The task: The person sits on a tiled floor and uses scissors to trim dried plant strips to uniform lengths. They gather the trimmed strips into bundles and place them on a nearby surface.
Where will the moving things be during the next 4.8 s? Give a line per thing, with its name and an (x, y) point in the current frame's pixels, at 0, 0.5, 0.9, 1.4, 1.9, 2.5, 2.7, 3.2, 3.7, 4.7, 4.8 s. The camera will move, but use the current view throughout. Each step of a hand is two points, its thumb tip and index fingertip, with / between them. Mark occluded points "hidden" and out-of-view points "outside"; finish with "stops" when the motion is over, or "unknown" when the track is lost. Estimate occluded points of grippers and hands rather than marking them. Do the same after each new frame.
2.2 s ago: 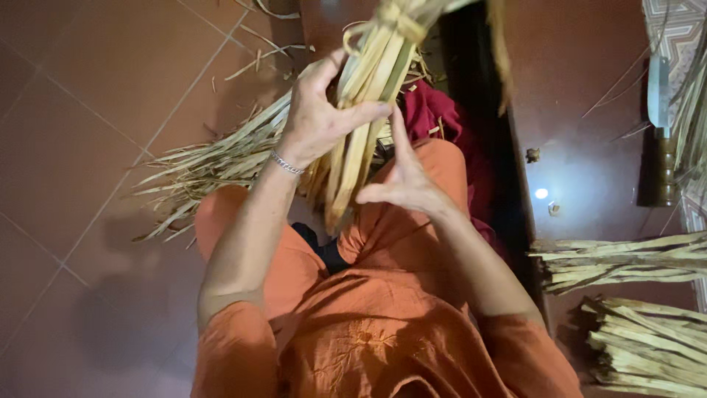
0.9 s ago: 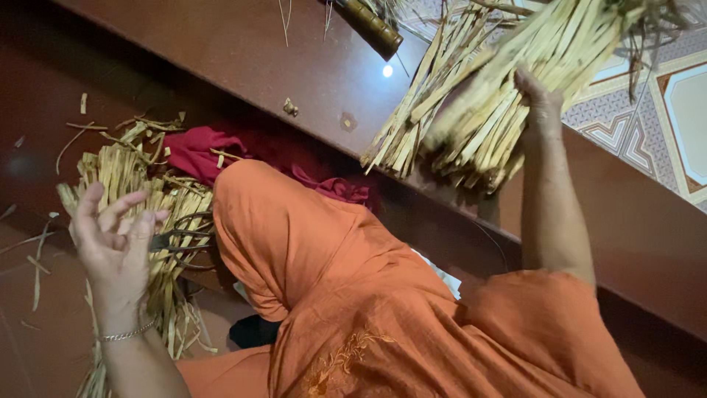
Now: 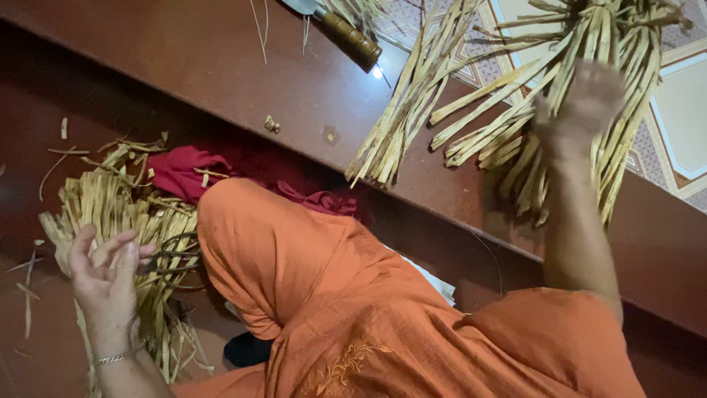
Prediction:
black scissors: (161, 262) (161, 262) (161, 262) (161, 262) (152, 207) (131, 102) (154, 86) (149, 89) (109, 115) (103, 155) (96, 152)
loose pile of dried strips: (138, 271) (138, 271) (138, 271) (138, 271) (138, 271) (121, 240) (104, 250) (127, 246) (124, 250) stops
single dried strip: hidden hidden hidden hidden hidden hidden hidden (87, 196) (79, 183) (60, 174) (67, 179)
left hand: (129, 247)/(92, 227) (107, 265)/(87, 253) (121, 255)/(106, 243) (62, 267)/(56, 263) (147, 259)/(78, 245) (140, 255)/(75, 230) (106, 256)/(70, 242) (190, 255)/(139, 219) (87, 211)/(76, 208) (59, 165)/(51, 149) (62, 165)/(57, 159)
right hand: (535, 95)/(574, 66) (497, 125)/(509, 134) (452, 92)/(463, 96) (198, 204)/(194, 196) (193, 210)/(174, 194) (147, 129)/(154, 108) (158, 108)/(169, 84) (159, 86)/(153, 88) (127, 103)/(115, 117) (118, 166)/(104, 155) (118, 166)/(102, 155)

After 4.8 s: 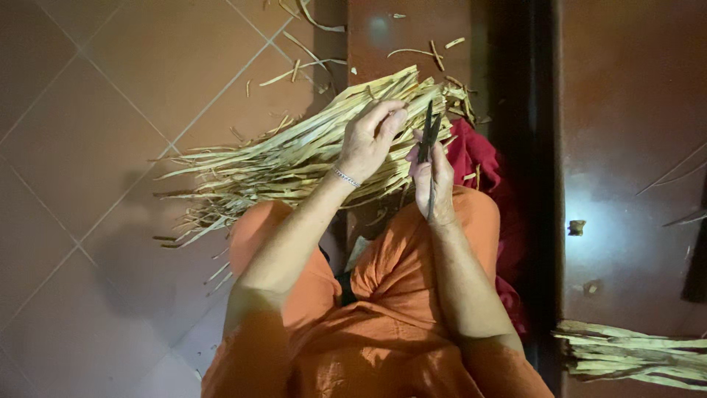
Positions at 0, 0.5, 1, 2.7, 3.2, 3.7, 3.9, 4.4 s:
black scissors: (429, 144) (427, 143) (424, 146) (484, 156) (509, 161) (474, 148) (422, 150) (438, 153)
single dried strip: (387, 118) (392, 124) (393, 125) hidden (380, 167) (392, 138) (377, 136) (390, 156)
left hand: (401, 116)/(402, 106) (414, 124)/(411, 110) (411, 128)/(409, 122) unknown
right hand: (422, 163)/(418, 132) (419, 155)/(415, 138) (415, 157)/(417, 134) (467, 139)/(472, 137) (518, 145)/(503, 137) (482, 141)/(458, 132) (414, 157)/(410, 140) (419, 157)/(418, 153)

